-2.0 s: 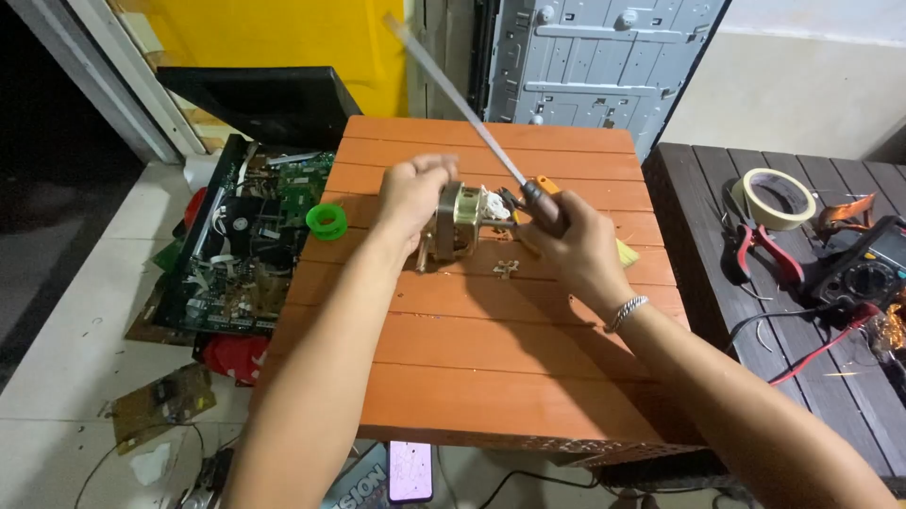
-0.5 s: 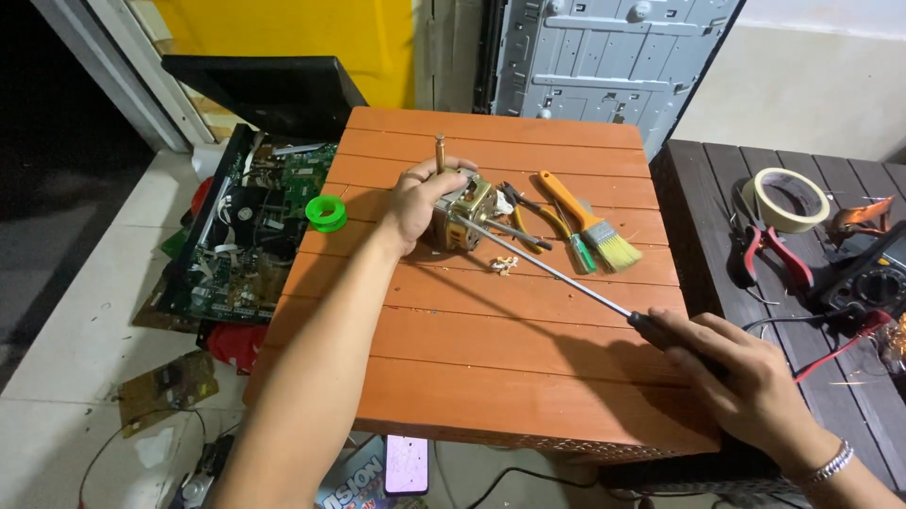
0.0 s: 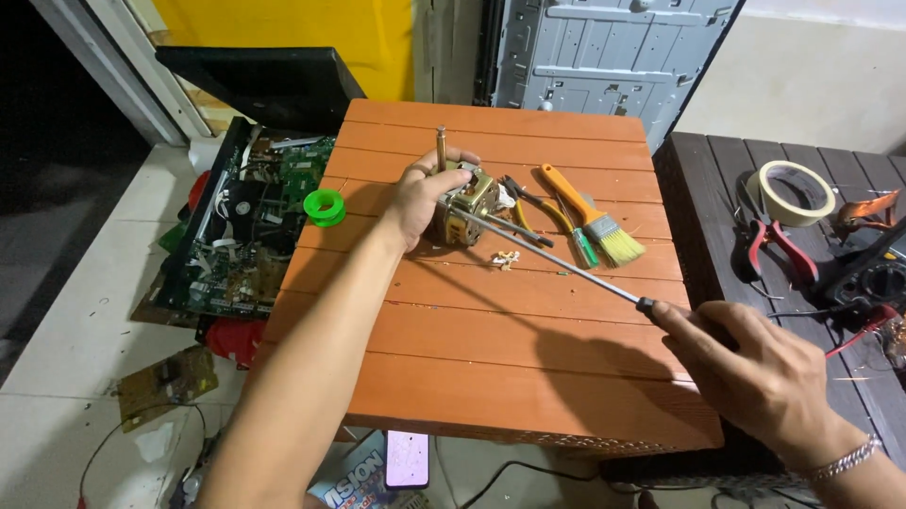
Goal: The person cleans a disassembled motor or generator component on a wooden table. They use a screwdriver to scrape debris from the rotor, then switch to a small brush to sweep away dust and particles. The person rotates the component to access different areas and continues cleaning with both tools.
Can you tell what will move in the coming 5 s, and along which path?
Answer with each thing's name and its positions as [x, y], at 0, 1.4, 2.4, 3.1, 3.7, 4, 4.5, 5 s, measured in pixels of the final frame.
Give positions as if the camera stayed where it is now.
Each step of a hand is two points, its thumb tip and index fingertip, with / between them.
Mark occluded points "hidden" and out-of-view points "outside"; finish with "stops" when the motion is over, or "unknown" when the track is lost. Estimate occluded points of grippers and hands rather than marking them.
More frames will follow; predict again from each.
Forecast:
long screwdriver with brown handle: [606, 286] [561, 214] [546, 203] stops
right hand: [680, 330]/[657, 310] [587, 243]/[598, 211] [538, 220]/[550, 228] [533, 217]/[538, 217] [541, 228]/[538, 223] [521, 214]/[528, 234] [532, 220]/[532, 238] [538, 219]/[540, 245]

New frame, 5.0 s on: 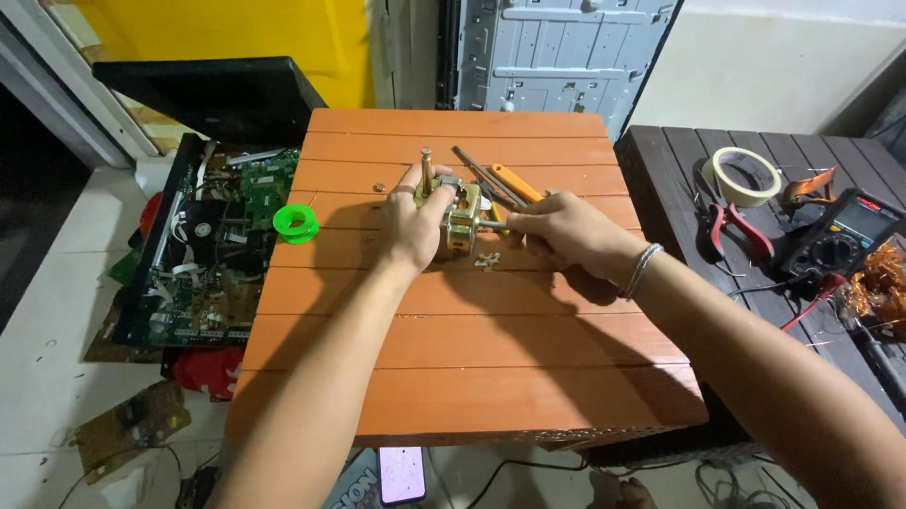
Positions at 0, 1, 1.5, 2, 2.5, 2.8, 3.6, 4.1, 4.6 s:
left hand: [453, 187]/[456, 175] [455, 186]/[458, 174] [455, 188]/[458, 176] [454, 183]/[455, 173] [459, 188]/[460, 175] [432, 166]/[441, 160] [460, 184]/[454, 172] stops
right hand: [514, 221]/[519, 247] [515, 228]/[516, 223] [516, 231]/[520, 219] [513, 233]/[527, 218] [544, 227]/[554, 244] [532, 238]/[535, 223] [530, 231]/[540, 232] [529, 237]/[540, 225] [525, 235]/[532, 220]

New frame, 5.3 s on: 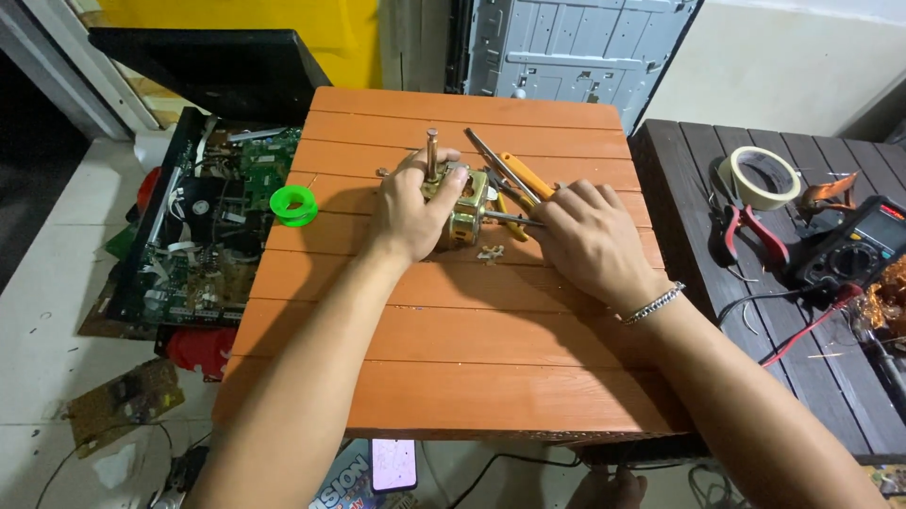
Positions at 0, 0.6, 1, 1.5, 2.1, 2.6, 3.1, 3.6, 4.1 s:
brass-colored fan motor with shaft: [462, 206] [460, 207] [460, 207] [441, 201] [417, 184] [406, 180] [417, 186] [435, 193] [435, 194]
crumpled white rag: [491, 194] [491, 194] [491, 194] [491, 194] [473, 171] [486, 189] [490, 235] stops
left hand: [461, 168]/[458, 157] [461, 173]/[456, 161] [463, 174]/[456, 160] [440, 166]/[448, 151] [391, 150]/[402, 141] [378, 154]/[386, 144] [388, 152]/[406, 146] [416, 160]/[427, 151] [410, 158]/[422, 151]
right hand: [530, 227]/[539, 219] [530, 222]/[537, 219] [526, 226]/[539, 216] [537, 173]/[528, 165] [479, 175]/[478, 163] [493, 178]/[501, 177] [553, 185]/[559, 176] [550, 192]/[586, 203] [551, 194]/[586, 191]

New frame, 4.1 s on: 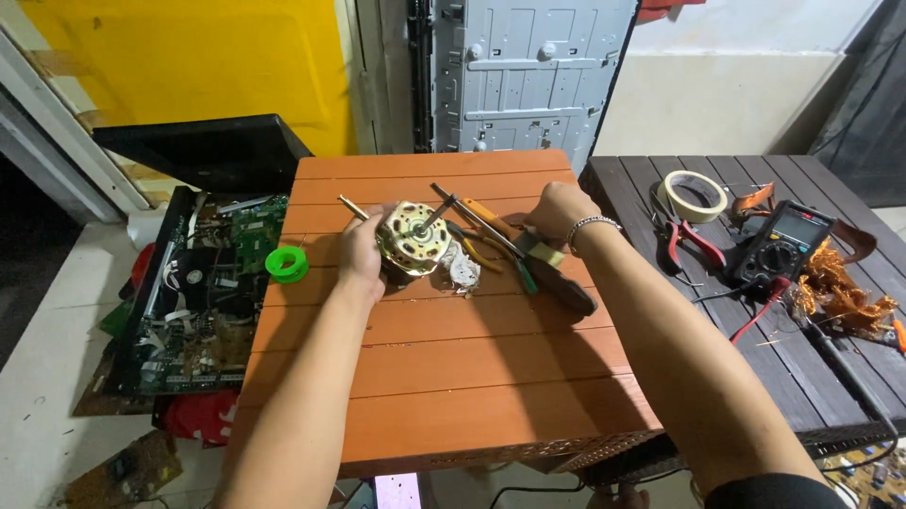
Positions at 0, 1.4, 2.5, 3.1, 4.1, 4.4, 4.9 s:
brass-colored fan motor with shaft: [413, 240] [412, 238] [424, 242] [447, 252] [455, 260] stops
paintbrush with orange handle: [514, 233] [514, 233] [554, 230] [539, 210] stops
flat gray metal blade: hidden hidden [590, 219] [581, 191] [523, 245] [518, 246] [522, 239]
left hand: [388, 211]/[398, 205] [403, 194]/[404, 217] [417, 195]/[405, 205] [474, 228]/[440, 216] [463, 236]/[457, 224] stops
right hand: [517, 229]/[548, 223] [531, 247]/[542, 240] [589, 225]/[596, 220] [576, 197]/[584, 189] [520, 238]/[520, 216] [515, 240]/[509, 218] [519, 228]/[514, 213]

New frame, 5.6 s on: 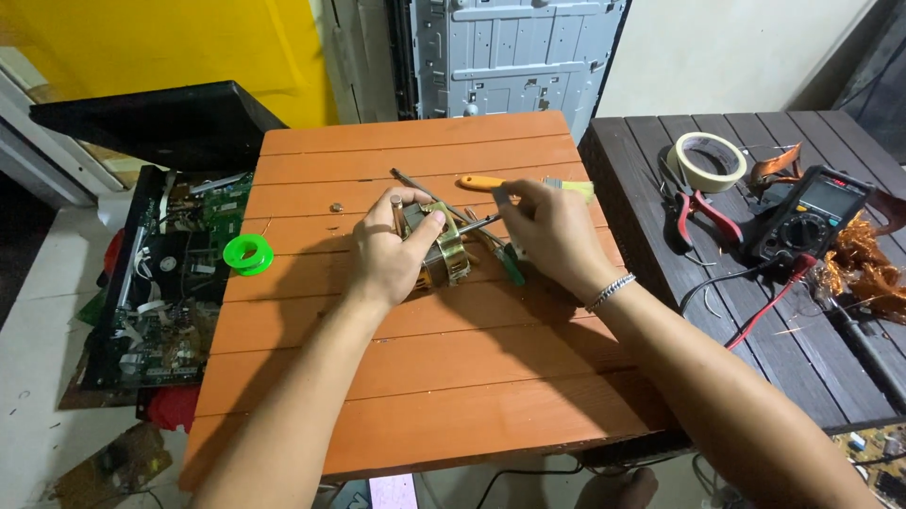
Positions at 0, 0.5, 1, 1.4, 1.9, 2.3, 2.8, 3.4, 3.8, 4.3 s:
flat gray metal blade: [508, 219] [500, 223] [540, 189] [537, 212] [535, 217] [533, 188] [500, 206] stops
right hand: [503, 211]/[500, 192] [493, 217]/[487, 205] [539, 197]/[532, 199] [512, 207]/[514, 223] [505, 205]/[510, 223] [530, 202]/[522, 196] [508, 215]/[493, 183] [504, 218]/[491, 186] [495, 220]/[477, 187] [496, 219]/[480, 186]

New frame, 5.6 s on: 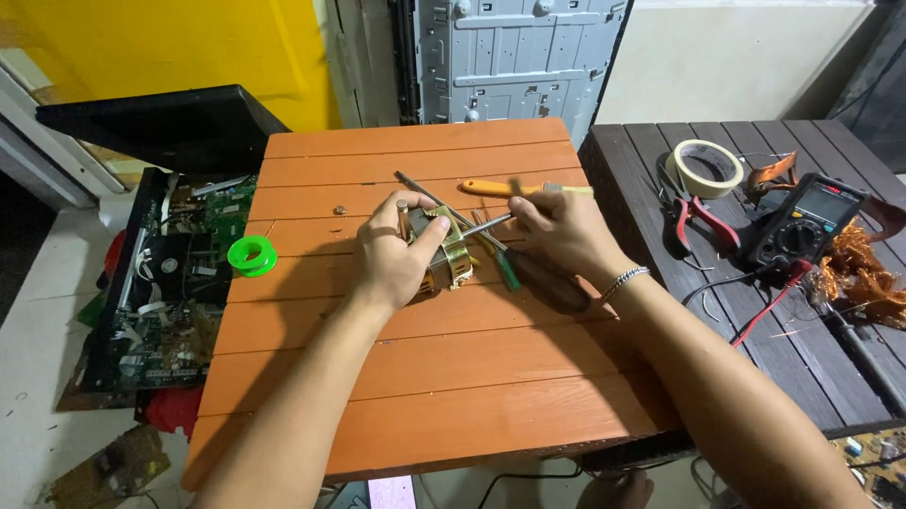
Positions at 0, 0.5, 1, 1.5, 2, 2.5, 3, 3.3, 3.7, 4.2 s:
flat gray metal blade: [517, 202] [511, 203] [504, 194] [503, 203] [493, 206] [525, 199] [517, 196] [495, 203] [489, 213] [508, 205]
right hand: [511, 204]/[519, 228] [515, 209]/[513, 220] [512, 226]/[514, 176] [510, 216]/[495, 181] [511, 225]/[491, 190] [519, 204]/[523, 221] [515, 208]/[516, 216] [509, 227]/[508, 187] [503, 236]/[488, 193] [516, 215]/[506, 188]

